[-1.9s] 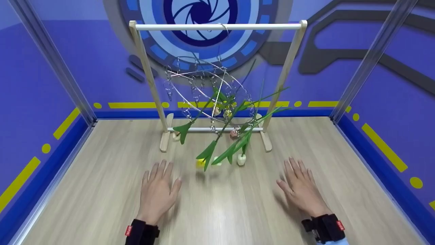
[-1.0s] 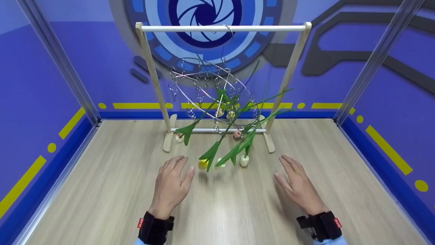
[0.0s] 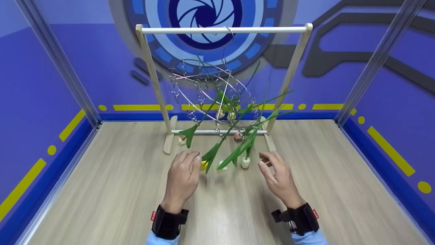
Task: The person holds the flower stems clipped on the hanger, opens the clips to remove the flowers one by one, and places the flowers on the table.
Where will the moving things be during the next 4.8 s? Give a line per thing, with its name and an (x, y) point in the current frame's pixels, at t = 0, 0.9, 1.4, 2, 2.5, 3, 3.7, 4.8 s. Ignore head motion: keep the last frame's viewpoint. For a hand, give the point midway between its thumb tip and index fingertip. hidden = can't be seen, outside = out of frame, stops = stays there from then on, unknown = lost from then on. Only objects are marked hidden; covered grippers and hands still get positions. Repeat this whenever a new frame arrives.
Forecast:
pale peach tulip: (196, 127) (196, 127) (196, 127) (196, 127) (198, 130) (201, 133) (199, 134) (198, 137)
left hand: (203, 158) (197, 151) (197, 143) (199, 134) (202, 135) (205, 138) (205, 139) (206, 141)
right hand: (262, 161) (247, 161) (232, 156) (215, 140) (212, 132) (210, 126) (206, 124) (203, 126)

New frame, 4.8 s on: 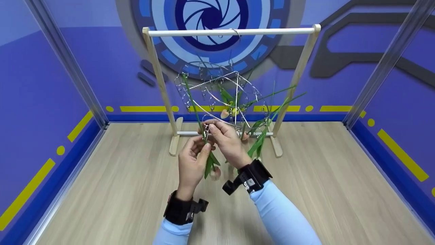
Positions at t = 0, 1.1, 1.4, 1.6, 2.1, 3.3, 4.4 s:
left hand: (212, 143) (212, 151) (212, 151) (213, 151) (214, 153) stops

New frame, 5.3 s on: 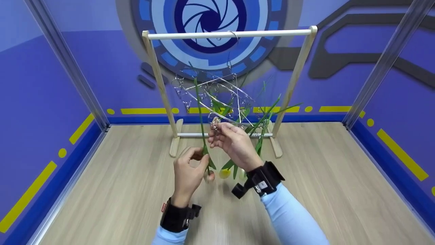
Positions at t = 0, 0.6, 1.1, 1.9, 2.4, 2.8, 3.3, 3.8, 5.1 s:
pale peach tulip: (205, 145) (200, 146) (192, 148) (176, 153) (164, 156) (159, 160) (154, 165) (155, 171) (155, 179)
left hand: (210, 156) (205, 155) (197, 158) (180, 163) (166, 165) (161, 168) (156, 172) (155, 177) (156, 191)
right hand: (219, 129) (226, 147) (243, 151) (260, 163) (258, 167) (257, 168) (254, 169) (252, 171) (248, 175)

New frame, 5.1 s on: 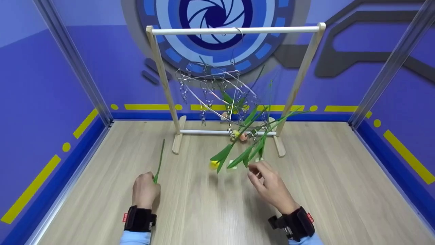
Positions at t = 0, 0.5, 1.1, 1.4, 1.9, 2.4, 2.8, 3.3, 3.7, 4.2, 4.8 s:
yellow tulip: (234, 142) (234, 142) (234, 142) (234, 142) (234, 142) (234, 142) (232, 145) (230, 146) (228, 148) stops
left hand: (158, 188) (159, 184) (172, 173) (186, 168) (216, 160) (228, 153) (230, 152) (230, 155) (230, 157) stops
right hand: (251, 174) (250, 173) (251, 171) (250, 166) (245, 154) (241, 147) (239, 149) (235, 150) (235, 149) (238, 141) (231, 133)

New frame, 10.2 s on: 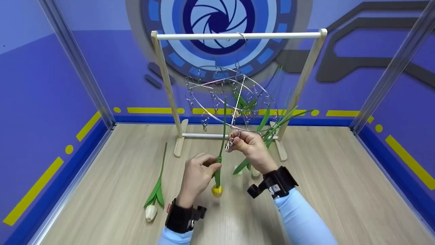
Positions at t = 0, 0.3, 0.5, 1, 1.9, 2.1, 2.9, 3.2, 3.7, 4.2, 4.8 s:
yellow tulip: (220, 155) (218, 155) (217, 155) (214, 155) (196, 156) (191, 156) (176, 159) (173, 160) (172, 164) (171, 169) (169, 174)
left hand: (224, 165) (221, 164) (220, 164) (217, 165) (200, 166) (195, 166) (180, 167) (178, 167) (176, 170) (175, 174) (171, 178)
right hand: (233, 141) (233, 141) (233, 140) (236, 138) (245, 152) (250, 154) (267, 163) (266, 167) (265, 169) stops

